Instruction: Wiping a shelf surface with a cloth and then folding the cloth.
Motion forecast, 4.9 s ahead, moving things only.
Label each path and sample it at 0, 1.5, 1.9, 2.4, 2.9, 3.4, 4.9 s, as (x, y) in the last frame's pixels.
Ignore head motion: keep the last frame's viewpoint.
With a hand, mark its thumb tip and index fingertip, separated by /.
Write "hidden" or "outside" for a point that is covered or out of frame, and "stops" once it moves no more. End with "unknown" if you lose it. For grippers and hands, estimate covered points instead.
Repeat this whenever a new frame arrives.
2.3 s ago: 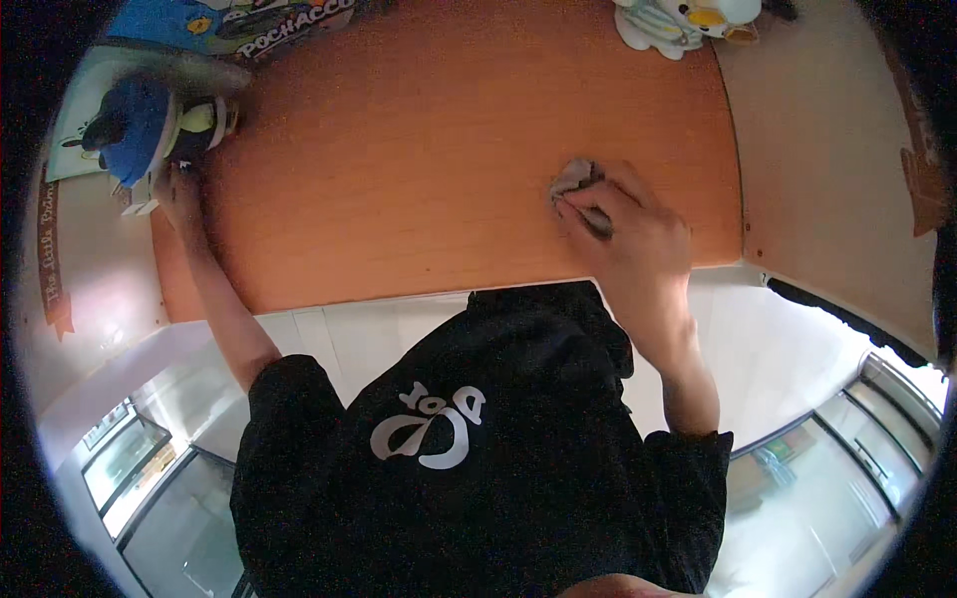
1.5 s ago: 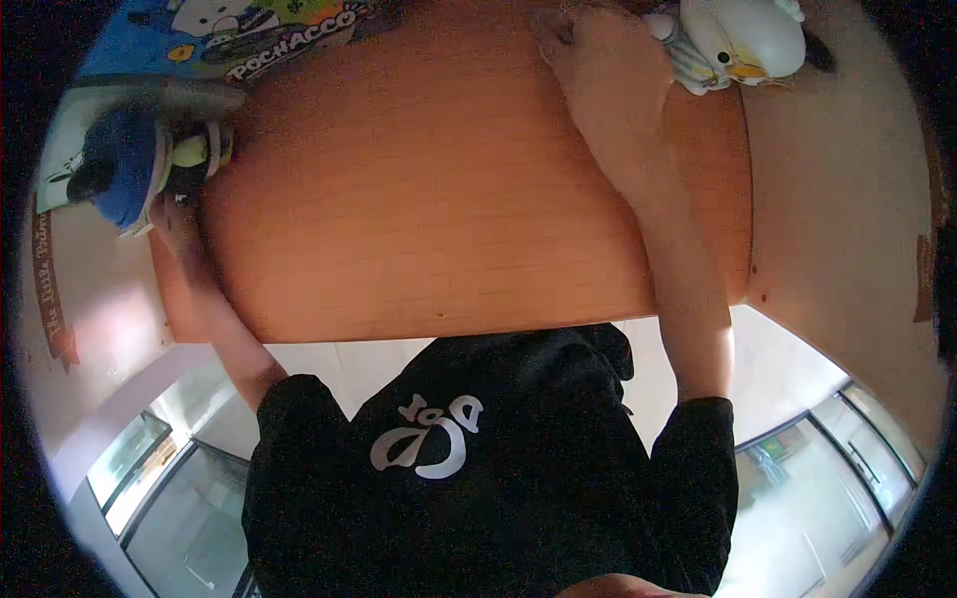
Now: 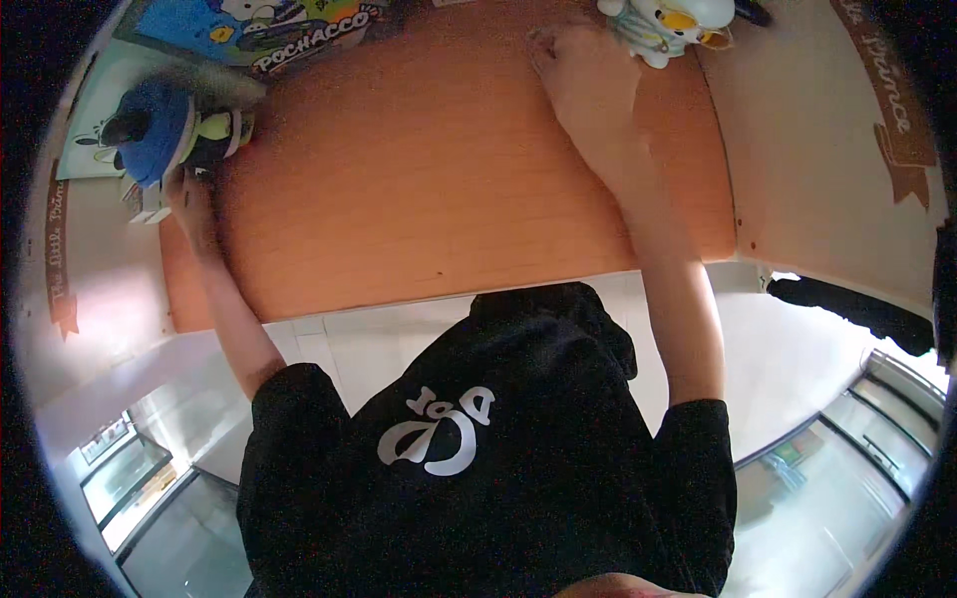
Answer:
gray cloth: (544, 43) (590, 248) (573, 141) (536, 36) (525, 11) (534, 34) (644, 178)
dog figurine with blue hat: (169, 132) (159, 143) (170, 143) (177, 146) (178, 152) (181, 126) (214, 95)
left hand: (181, 163)/(184, 144) (188, 181)/(195, 166) (194, 187)/(203, 174) (197, 180)/(204, 166) (200, 187)/(201, 171) (194, 162)/(195, 143) (230, 134)/(237, 128)
right hand: (543, 51)/(557, 54) (578, 268)/(581, 264) (563, 154)/(576, 154) (535, 34)/(551, 33) (513, 6)/(534, 5) (523, 32)/(541, 27) (638, 189)/(646, 182)

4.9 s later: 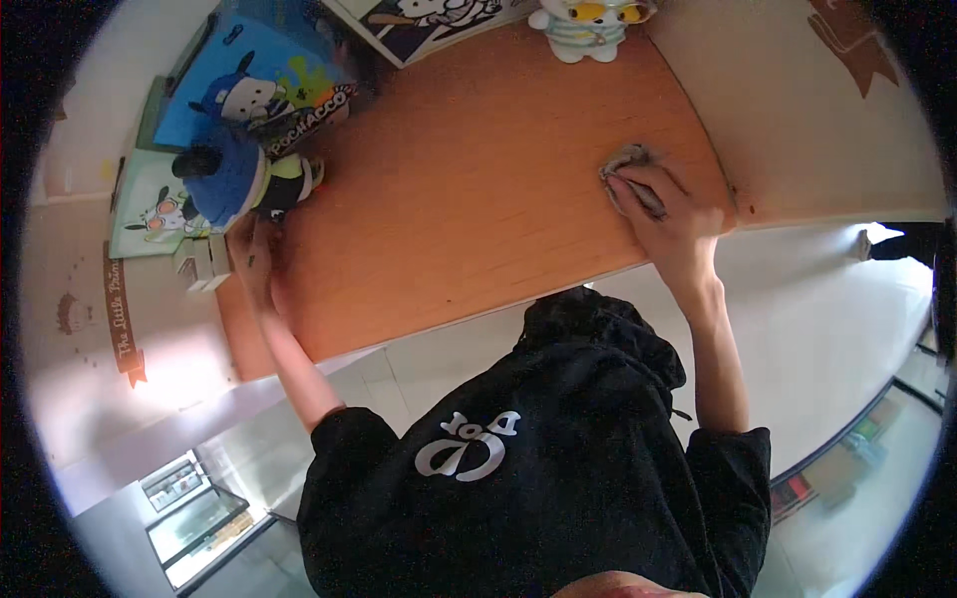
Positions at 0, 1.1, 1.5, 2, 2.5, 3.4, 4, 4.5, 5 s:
gray cloth: (628, 173) (628, 168) (630, 165) (631, 166) (635, 173) (669, 177) (656, 177) (667, 219) (471, 251)
dog figurine with blue hat: (242, 179) (503, 31) (527, 21) (502, 27) (391, 77) (217, 256) (345, 154) (585, 108) (585, 108)
left hand: (264, 210)/(269, 204) (440, 100)/(450, 119) (465, 85)/(472, 111) (447, 95)/(455, 121) (390, 129)/(403, 144) (253, 276)/(266, 273) (359, 195)/(378, 194) (460, 192)/(488, 189) (463, 259)/(465, 227)
right hand: (625, 186)/(630, 178) (620, 182)/(624, 174) (621, 177)/(625, 169) (622, 178)/(628, 174) (622, 178)/(628, 171) (666, 176)/(671, 170) (651, 176)/(661, 165) (665, 229)/(672, 221) (483, 318)/(497, 236)

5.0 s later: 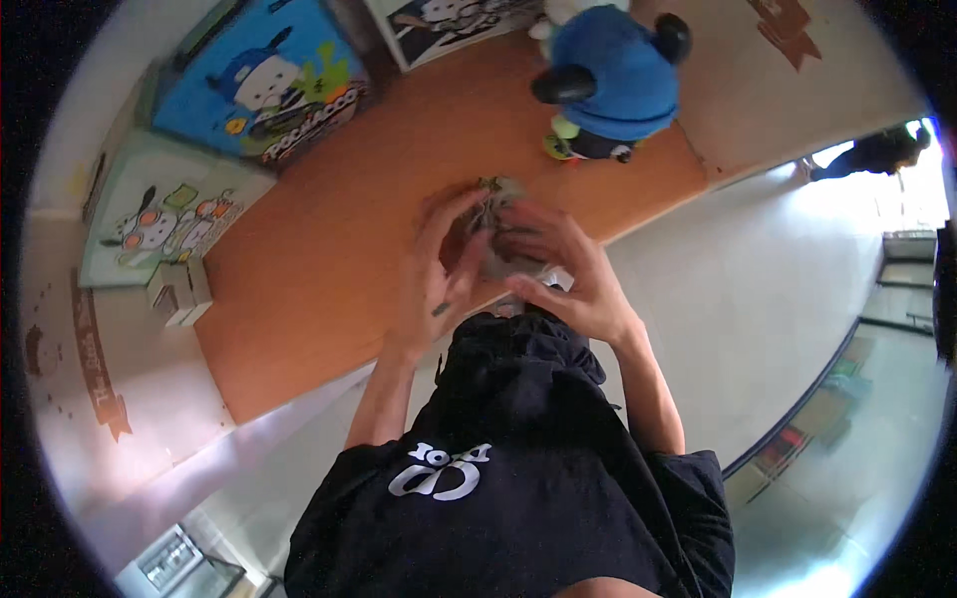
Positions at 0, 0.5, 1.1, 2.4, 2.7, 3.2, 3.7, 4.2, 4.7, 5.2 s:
gray cloth: (496, 227) (235, 283) (385, 148) (401, 80) outside (272, 260) (247, 296) (263, 212) (262, 215) (290, 219)
left hand: (488, 236)/(489, 205) (240, 333)/(216, 312) (416, 199)/(407, 171) (462, 95)/(432, 82) (450, 23)/outside (283, 307)/(259, 286) (257, 321)/(252, 316) (257, 221)/(255, 227) (255, 220)/(253, 228) (302, 224)/(296, 232)
right hand: (516, 287)/(517, 212) (528, 222)/(521, 209) (526, 226)/(518, 213) (529, 222)/(521, 214) (532, 218)/(521, 211) (535, 219)/(525, 212) (539, 221)/(529, 212) (545, 237)/(538, 230) (551, 248)/(545, 239) (551, 226)/(539, 223)

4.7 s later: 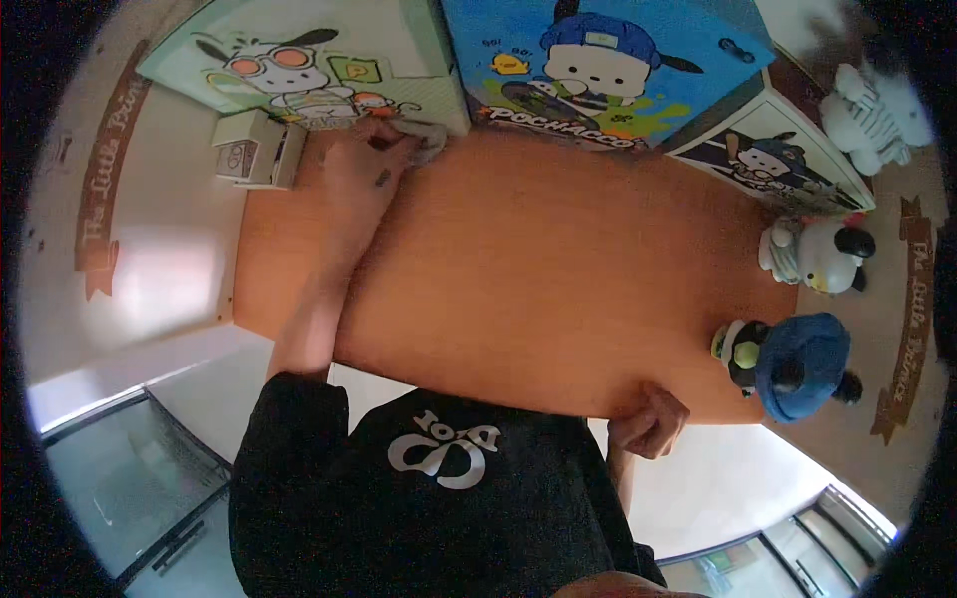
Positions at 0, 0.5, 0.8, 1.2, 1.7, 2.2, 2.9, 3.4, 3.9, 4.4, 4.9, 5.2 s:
gray cloth: (417, 142) (454, 182) (543, 338) (497, 238) (577, 154) (585, 156) (502, 197) (336, 277) (330, 274) (326, 273) (332, 250) (335, 236)
dog figurine with blue hat: (787, 365) (787, 365) (787, 365) (787, 365) (783, 351) (791, 367) (732, 291) (618, 264) (467, 168) (324, 120) (297, 218) (278, 195)
left hand: (407, 143)/(396, 146) (462, 199)/(447, 199) (541, 363)/(527, 362) (496, 247)/(485, 246) (577, 162)/(555, 157) (582, 169)/(561, 159) (501, 207)/(488, 195) (340, 278)/(326, 290) (336, 271)/(326, 287) (333, 272)/(324, 287) (309, 252)/(300, 249) (311, 225)/(305, 209)
right hand: (652, 403)/(652, 391) (660, 380)/(655, 372) (655, 380)/(654, 373) (644, 390)/(647, 381) (754, 387)/(768, 371) (751, 392)/(763, 379) (708, 336)/(723, 322) (615, 327)/(640, 326) (525, 258)/(557, 254) (409, 168)/(442, 153) (391, 180)/(407, 140) (385, 190)/(397, 131)

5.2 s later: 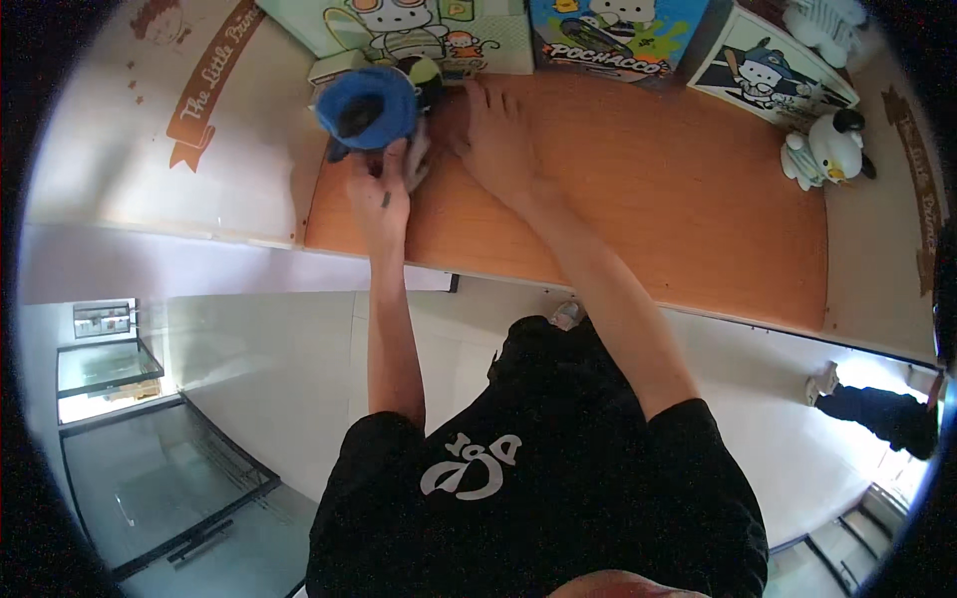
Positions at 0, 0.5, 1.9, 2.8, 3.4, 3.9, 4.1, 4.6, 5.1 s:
gray cloth: (416, 158) (405, 145) (397, 181) (609, 197) (696, 190) hidden hidden hidden hidden
dog figurine with blue hat: (377, 105) (383, 57) (465, 59) stops
left hand: (396, 144)/(388, 138) (390, 92)/(374, 90) (368, 134)/(340, 118) (605, 232)/(612, 203) (657, 164)/(688, 150) unknown
right hand: (456, 130)/(467, 79) (457, 115)/(466, 72) (503, 131)/(498, 121) unknown

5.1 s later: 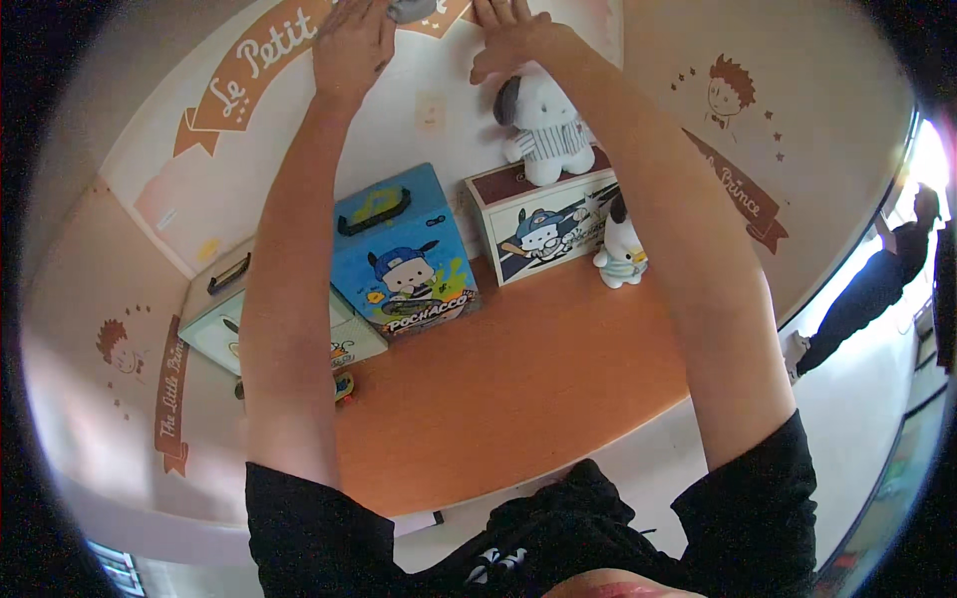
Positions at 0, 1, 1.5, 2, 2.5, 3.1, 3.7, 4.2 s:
gray cloth: (408, 9) (386, 31) (621, 360) (621, 341) (622, 344) (624, 349) (608, 345) (598, 337)
left hand: (384, 15)/outside (379, 56)/(403, 19) (598, 352)/(626, 336) (603, 341)/(621, 318) (602, 343)/(621, 323) (603, 348)/(620, 330) (588, 347)/(606, 326) (579, 339)/(594, 320)
right hand: (477, 77)/(477, 6) (549, 91)/(540, 69) (645, 342)/(641, 332) (642, 348)/(635, 342) (625, 286)/(636, 279) (631, 294)/(637, 289) (634, 287)/(636, 277) (611, 291)/(613, 284)

